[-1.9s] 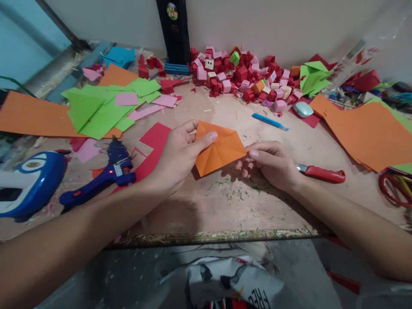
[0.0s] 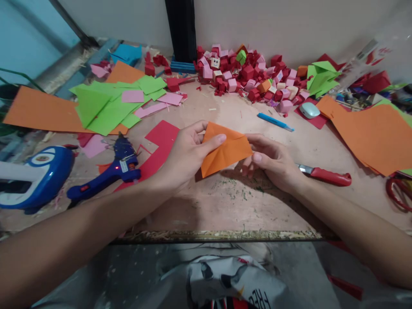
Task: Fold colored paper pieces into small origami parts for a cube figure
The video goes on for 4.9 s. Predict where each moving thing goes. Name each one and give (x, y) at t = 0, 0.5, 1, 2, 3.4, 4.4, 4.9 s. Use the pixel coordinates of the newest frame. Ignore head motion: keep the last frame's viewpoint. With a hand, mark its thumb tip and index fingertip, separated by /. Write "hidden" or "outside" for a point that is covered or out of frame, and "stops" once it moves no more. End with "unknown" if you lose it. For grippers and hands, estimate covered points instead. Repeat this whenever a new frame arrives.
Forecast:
folded orange paper: (225, 149) (224, 153) (228, 157) (232, 163) (235, 169) (237, 176) (237, 176)
left hand: (231, 135)/(224, 133) (233, 141)/(229, 136) (237, 147)/(232, 142) (242, 167)/(240, 160) (243, 166)/(236, 169) (243, 176)/(239, 180) (242, 177)/(240, 179)
right hand: (251, 156)/(239, 140) (245, 165)/(239, 150) (243, 163)/(242, 131) (231, 180)/(243, 176) (239, 161)/(242, 166) stops

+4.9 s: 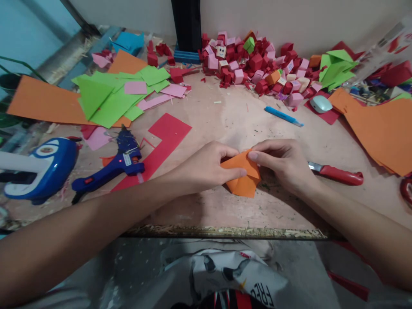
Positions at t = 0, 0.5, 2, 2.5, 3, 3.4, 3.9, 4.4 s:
folded orange paper: (243, 173) (244, 170) (242, 159) (238, 155) (237, 151) stops
left hand: (248, 173)/(246, 175) (249, 168)/(245, 172) (246, 157)/(240, 164) (244, 150)/(238, 158) (242, 146)/(240, 150) (242, 146)/(240, 150) (241, 145)/(240, 147) (241, 143)/(236, 150)

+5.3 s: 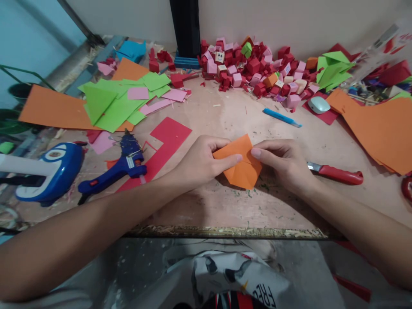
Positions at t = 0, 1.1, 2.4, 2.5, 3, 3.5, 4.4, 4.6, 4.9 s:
folded orange paper: (240, 161) (242, 174) (235, 146) (234, 140) (238, 138) (238, 139) (240, 150) stops
left hand: (244, 159)/(235, 166) (246, 171)/(244, 176) (240, 141)/(237, 144) (237, 135)/(232, 140) (240, 135)/(236, 136) (240, 137)/(237, 139) (249, 155)/(245, 154) stops
right hand: (249, 152)/(249, 162) (250, 152)/(251, 159) (259, 144)/(258, 157) (259, 148)/(254, 152) (256, 158)/(247, 155) (263, 156)/(246, 153) (247, 163)/(247, 163) (246, 160)/(249, 162) (243, 162)/(249, 164)

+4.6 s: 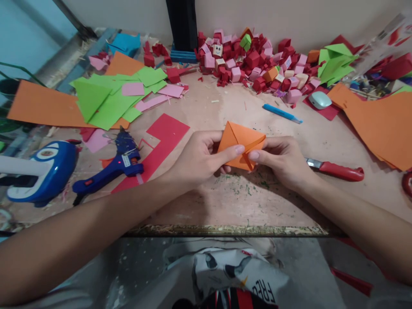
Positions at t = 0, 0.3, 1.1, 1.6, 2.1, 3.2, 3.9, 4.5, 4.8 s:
left hand: (247, 149)/(245, 149) (246, 150)/(244, 149) (248, 151)/(244, 151) (249, 154)/(244, 156) (248, 157)/(245, 158) (247, 151)/(243, 154) (246, 152)/(244, 154) (243, 142)/(242, 143) (244, 151)/(242, 150)
right hand: (246, 158)/(248, 160) (242, 160)/(249, 161) (247, 155)/(251, 163) (241, 159)/(249, 163) (240, 163)/(250, 166) (244, 156)/(252, 166) (246, 149)/(253, 161) (250, 154)/(246, 161) (245, 157)/(249, 164)

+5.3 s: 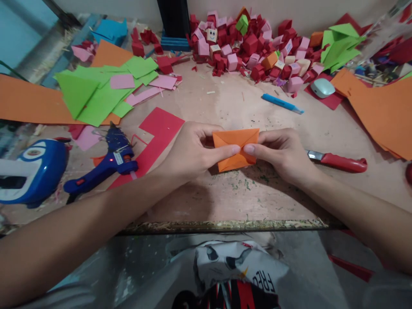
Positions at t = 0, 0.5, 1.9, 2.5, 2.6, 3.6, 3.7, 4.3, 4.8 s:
folded orange paper: (235, 149) (235, 154) (237, 155) (233, 149) (233, 148) (233, 149) (235, 156) (239, 162) (240, 161)
left hand: (242, 150)/(240, 146) (240, 157)/(233, 161) (241, 159)/(237, 164) (238, 150)/(234, 155) (238, 149)/(234, 153) (242, 151)/(234, 155) (243, 156)/(236, 161) (248, 165)/(237, 168) (254, 164)/(238, 165)
right hand: (240, 150)/(249, 159) (237, 154)/(245, 159) (244, 143)/(246, 153) (246, 144)/(246, 153) (245, 144)/(246, 153) (246, 144)/(245, 150) (246, 145)/(244, 152) (248, 148)/(241, 158) (252, 142)/(245, 153)

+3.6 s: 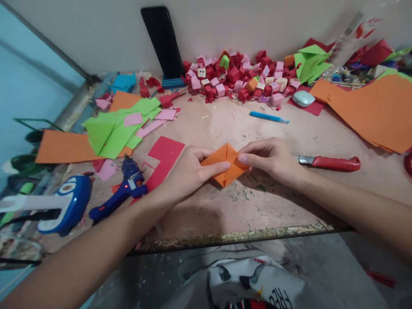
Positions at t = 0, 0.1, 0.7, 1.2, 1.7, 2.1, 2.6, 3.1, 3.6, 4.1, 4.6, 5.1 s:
folded orange paper: (226, 165) (229, 171) (233, 176) (233, 175) (227, 157) (229, 156) (232, 159) (229, 162) (234, 153) (232, 156) (228, 154) (227, 155)
left hand: (234, 166)/(229, 169) (236, 170)/(231, 175) (241, 177)/(233, 180) (245, 176)/(234, 178) (233, 156)/(231, 155) (231, 152)/(228, 151) (231, 157)/(231, 149) (227, 162)/(232, 154) (235, 161)/(233, 137) (235, 159)/(230, 157) (229, 150)/(226, 156) (228, 148)/(224, 156)
right hand: (236, 160)/(237, 164) (235, 160)/(237, 166) (238, 163)/(234, 171) (239, 158)/(237, 167) (233, 165)/(235, 166) (236, 162)/(239, 163) (239, 158)/(237, 162) (243, 155)/(233, 158) (238, 153)/(232, 147) (237, 154)/(234, 148) (244, 154)/(231, 148) (243, 157)/(231, 148)

